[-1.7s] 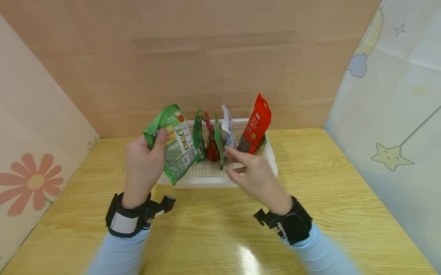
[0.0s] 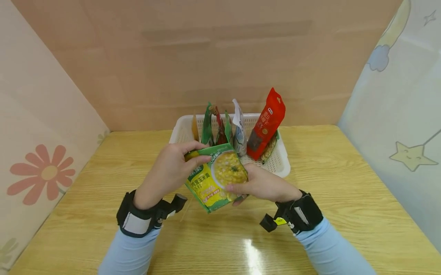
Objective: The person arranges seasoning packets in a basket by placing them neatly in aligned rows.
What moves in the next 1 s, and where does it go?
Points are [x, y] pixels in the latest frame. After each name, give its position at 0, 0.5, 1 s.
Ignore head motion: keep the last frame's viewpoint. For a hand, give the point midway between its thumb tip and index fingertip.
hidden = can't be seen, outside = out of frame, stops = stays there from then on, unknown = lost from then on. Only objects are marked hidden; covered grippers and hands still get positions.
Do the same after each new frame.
green and yellow corn soup packet: [215, 177] [204, 164] [168, 138]
left hand: [213, 158] [192, 150] [163, 126]
right hand: [226, 188] [241, 167] [285, 141]

